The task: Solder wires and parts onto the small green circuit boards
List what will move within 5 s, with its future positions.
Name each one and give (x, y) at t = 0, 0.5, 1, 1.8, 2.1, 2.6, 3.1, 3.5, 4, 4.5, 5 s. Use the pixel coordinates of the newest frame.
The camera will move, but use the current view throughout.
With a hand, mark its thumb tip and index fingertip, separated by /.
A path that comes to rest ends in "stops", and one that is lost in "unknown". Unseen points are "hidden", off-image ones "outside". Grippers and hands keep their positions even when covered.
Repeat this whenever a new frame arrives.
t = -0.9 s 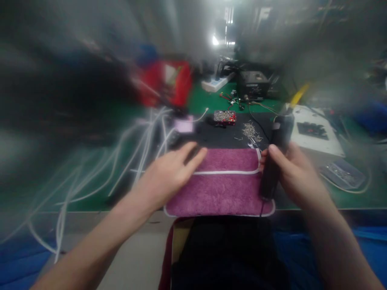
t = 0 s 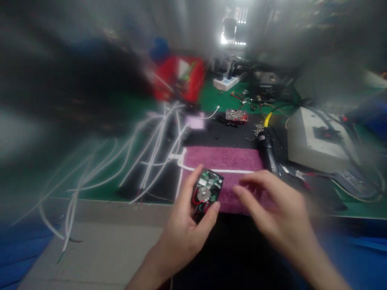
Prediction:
green circuit board in black housing with silver disc: (207, 191) (209, 201) (195, 184) (197, 180) (197, 178) (199, 175) (199, 173) (199, 173) (201, 175) stops
left hand: (211, 200)/(199, 168) (209, 210)/(200, 177) (205, 192)/(192, 165) (205, 191)/(193, 161) (208, 186)/(195, 161) (208, 185)/(196, 160) (208, 181)/(199, 160) (208, 179)/(199, 160) (212, 185)/(198, 158) (211, 188)/(198, 158) (208, 186)/(198, 159)
right hand: (241, 188)/(243, 181) (224, 212)/(219, 205) (234, 145)/(236, 141) (238, 128)/(245, 127) (239, 126)/(245, 126) (221, 177)/(215, 172) (221, 177)/(214, 174) (222, 177)/(216, 173) (205, 180)/(207, 171) (210, 180)/(207, 177) (213, 180)/(203, 176)

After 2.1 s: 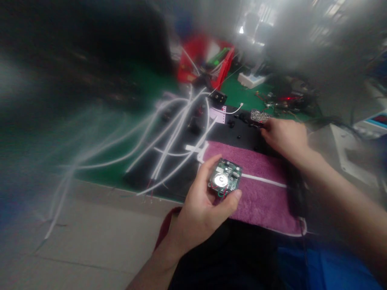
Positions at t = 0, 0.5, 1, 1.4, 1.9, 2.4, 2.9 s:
left hand: (238, 192)/(221, 159) (239, 190)/(222, 159) (240, 186)/(224, 159) (241, 184)/(224, 158) (244, 191)/(225, 157) (241, 194)/(226, 156) (239, 191)/(224, 157)
right hand: (263, 130)/(269, 131) (255, 184)/(249, 177) (253, 184)/(248, 179) (254, 184)/(248, 178) (238, 184)/(237, 174) (244, 186)/(240, 181) (249, 187)/(237, 180)

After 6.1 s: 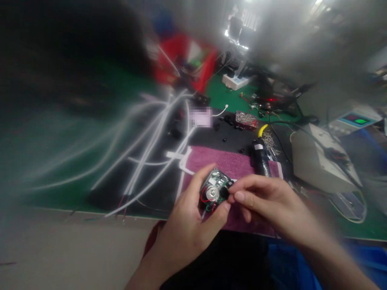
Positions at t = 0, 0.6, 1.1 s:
right hand: (236, 197)/(228, 194) (229, 191)/(227, 192) (233, 194)/(226, 191)

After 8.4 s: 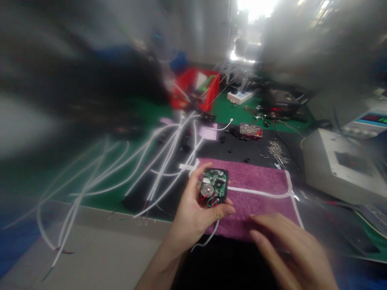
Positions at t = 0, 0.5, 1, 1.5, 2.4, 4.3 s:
green circuit board in black housing with silver disc: (213, 187) (213, 189) (156, 148) (114, 117) hidden hidden
right hand: (257, 239)/(250, 223) (254, 232)/(249, 226) (267, 216)/(256, 213) (256, 212)/(249, 209) (249, 207)/(246, 205) outside

